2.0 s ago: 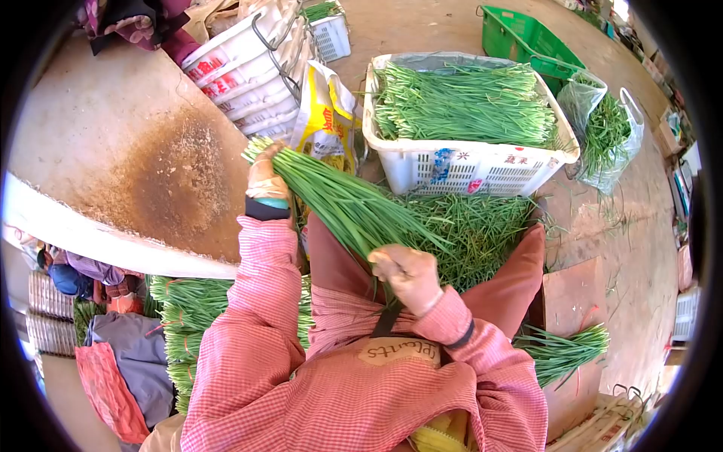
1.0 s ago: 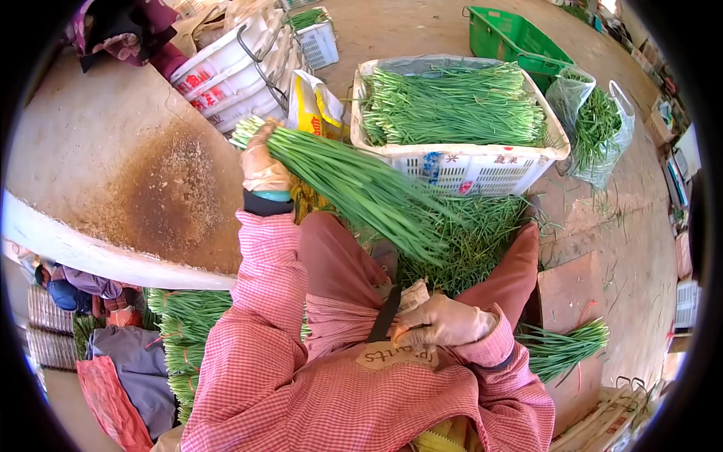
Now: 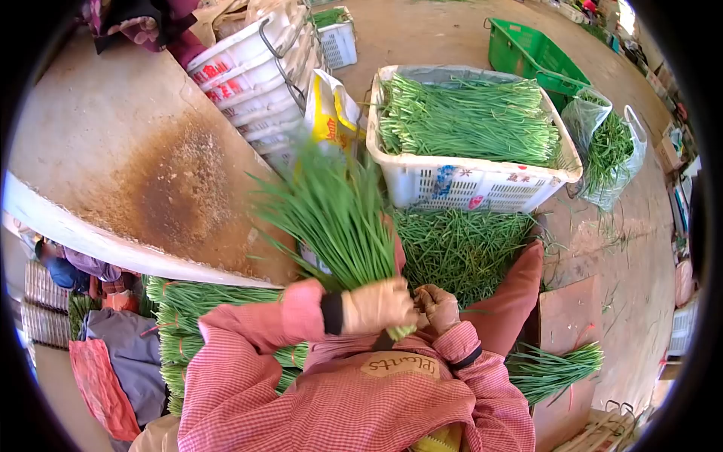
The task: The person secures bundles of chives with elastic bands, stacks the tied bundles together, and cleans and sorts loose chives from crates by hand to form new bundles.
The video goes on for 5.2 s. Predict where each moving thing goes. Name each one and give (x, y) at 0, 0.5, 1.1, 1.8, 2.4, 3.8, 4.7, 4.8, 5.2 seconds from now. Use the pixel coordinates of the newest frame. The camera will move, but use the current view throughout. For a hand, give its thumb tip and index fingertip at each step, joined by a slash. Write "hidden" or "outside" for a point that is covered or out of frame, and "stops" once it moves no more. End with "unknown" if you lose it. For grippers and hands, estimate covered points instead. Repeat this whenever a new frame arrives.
bunch of green chives: (345, 240) (349, 246) (342, 245) (339, 246) (343, 246) (341, 266) stops
left hand: (398, 310)/(405, 311) (403, 327)/(399, 324) (401, 331)/(405, 326) (405, 332)/(406, 327) (406, 330)/(406, 325) (385, 338)/(400, 332) (391, 340)/(402, 336) stops
right hand: (421, 291)/(417, 293) (426, 271)/(422, 271) (372, 224)/(373, 200) (366, 247)/(374, 238) (378, 251)/(386, 245) (413, 226)/(408, 222) (387, 257)/(388, 245) (385, 258)/(387, 245) (379, 250)/(384, 248)

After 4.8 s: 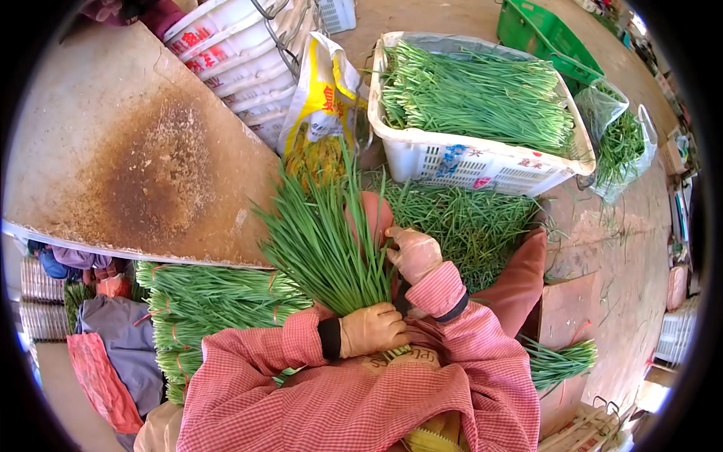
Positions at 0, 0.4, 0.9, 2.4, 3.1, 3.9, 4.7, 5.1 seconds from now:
bunch of green chives: (334, 254) (334, 255) (340, 245) (370, 220) (447, 271) (548, 361) (564, 345) (585, 329)
left hand: (394, 338)/(405, 334) (397, 336)/(408, 333) (383, 270)/(394, 269) (368, 241)/(378, 203) (429, 186)/(434, 169) (454, 197)/(455, 186) (481, 158)/(479, 146) (529, 144)/(536, 123)
right hand: (388, 248)/(390, 233) (382, 238)/(387, 236) (442, 240)/(458, 209) (358, 274)/(394, 200) (439, 311)/(460, 270) (580, 351)/(584, 364) (595, 300)/(617, 304) (562, 169)/(567, 160)

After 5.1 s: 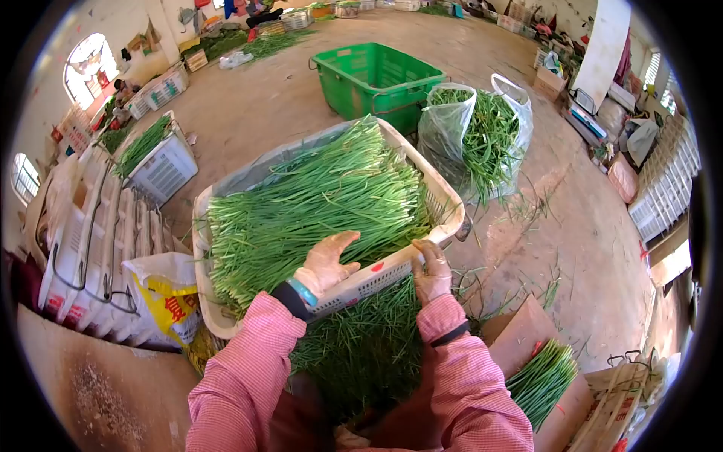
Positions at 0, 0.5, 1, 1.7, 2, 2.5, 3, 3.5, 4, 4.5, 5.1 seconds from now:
bunch of green chives: hidden (352, 219) (349, 216) (346, 227) (349, 223) (332, 217) (137, 223) (191, 397) (144, 442) (296, 379) (245, 420)
left hand: (358, 268)/(357, 234) (363, 224)/(363, 197) (356, 219)/(352, 199) (353, 260)/(349, 190) (361, 233)/(360, 197) (346, 228)/(340, 196) (84, 203)/(89, 159) (160, 416)/(162, 355) outside/(136, 418) (320, 422)/(326, 405) outside
right hand: (415, 262)/(417, 247) (410, 259)/(408, 244) (368, 201)/(395, 206) (366, 228)/(393, 213) (339, 224)/(359, 206) (393, 230)/(394, 208) (406, 202)/(420, 184) (255, 417)/(241, 368) outside/(170, 432) (309, 426)/(322, 409) (285, 431)/(286, 417)

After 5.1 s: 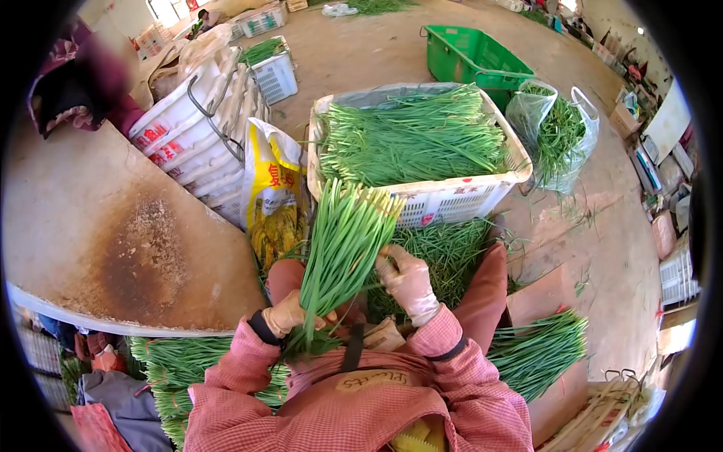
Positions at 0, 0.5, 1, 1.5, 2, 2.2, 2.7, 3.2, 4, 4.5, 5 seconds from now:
bunch of green chives: (337, 258) (326, 293) (317, 303) (329, 309) (333, 309) (333, 306) (336, 310) (339, 298) (300, 264) (299, 261) (298, 276)
left hand: (322, 324)/(332, 306) (299, 354)/(314, 331) (292, 364)/(308, 344) (303, 373)/(320, 347) (305, 366)/(320, 346) (310, 361)/(320, 339) (290, 332)/(302, 313) (281, 272)/(317, 265) (245, 245)/(281, 240) (251, 246)/(284, 237) (241, 262)/(272, 247)
right hand: (383, 262)/(386, 251) (375, 274)/(379, 254) (391, 293)/(402, 266) (380, 292)/(387, 277) (414, 289)/(423, 269) (373, 306)/(371, 286) (400, 331)/(383, 324) (421, 324)/(400, 303) (395, 248)/(385, 241) (359, 289)/(365, 286) (380, 280)/(372, 269)

